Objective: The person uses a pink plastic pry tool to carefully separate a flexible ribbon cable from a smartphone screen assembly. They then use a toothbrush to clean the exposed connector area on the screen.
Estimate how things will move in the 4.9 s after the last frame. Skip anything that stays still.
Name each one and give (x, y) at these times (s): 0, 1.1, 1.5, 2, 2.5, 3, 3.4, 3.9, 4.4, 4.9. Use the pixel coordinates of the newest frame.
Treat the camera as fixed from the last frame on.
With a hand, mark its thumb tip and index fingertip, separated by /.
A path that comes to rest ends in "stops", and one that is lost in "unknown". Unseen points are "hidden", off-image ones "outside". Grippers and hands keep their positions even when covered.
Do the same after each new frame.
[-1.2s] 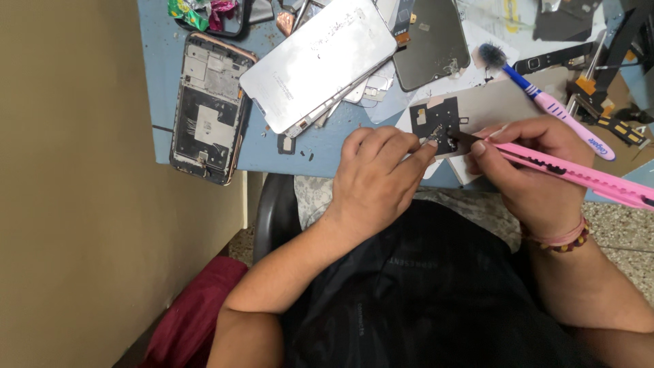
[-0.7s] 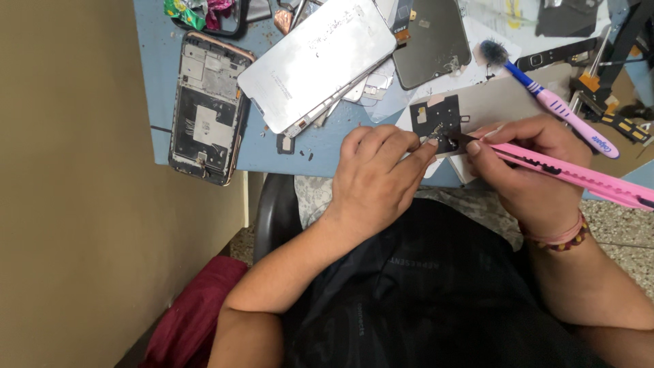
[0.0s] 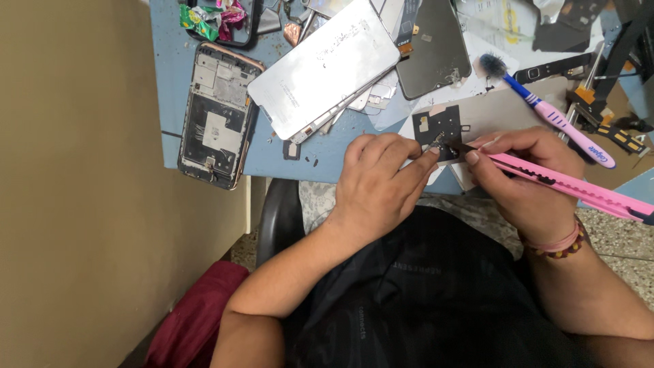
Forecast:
pink utility knife (pry tool): (564, 183) (558, 184) (552, 185) (553, 186) (554, 187) (547, 184) (541, 183) stops
right hand: (471, 156)/(490, 154) (471, 157)/(489, 156) (467, 159)/(486, 157) (467, 159)/(485, 156) (465, 161)/(484, 157) (462, 160)/(482, 156) (459, 159)/(480, 157) (459, 161)/(480, 158) (461, 162)/(481, 157) (458, 162)/(477, 159)

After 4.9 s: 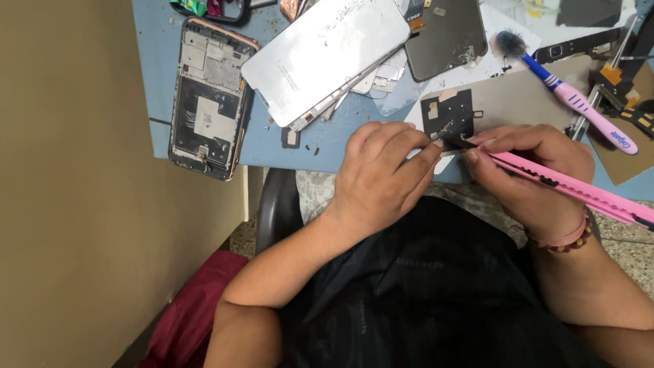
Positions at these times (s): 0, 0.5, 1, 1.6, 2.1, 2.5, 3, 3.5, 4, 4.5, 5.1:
pink utility knife (pry tool): (561, 183) (559, 186) (519, 212) (518, 215) (518, 218) (522, 215) (524, 218) (524, 219) (526, 218) (528, 221) (530, 224)
left hand: (434, 164)/(439, 147) (435, 165)/(437, 147) (435, 162)/(437, 146) (441, 229)/(449, 219) (335, 94)/(331, 83) (321, 98)/(316, 87) (375, 174)/(370, 162) (429, 241)/(429, 226) (430, 230)/(436, 210) (425, 77)/(430, 33) (429, 52)/(423, 42)
right hand: (471, 154)/(492, 152) (470, 158)/(491, 150) (457, 177)/(471, 172) (456, 180)/(471, 173) (457, 183)/(471, 177) (461, 180)/(472, 174) (461, 181)/(474, 176) (460, 183)/(473, 177) (461, 182)/(474, 176) (465, 184)/(476, 176) (466, 184)/(478, 181)

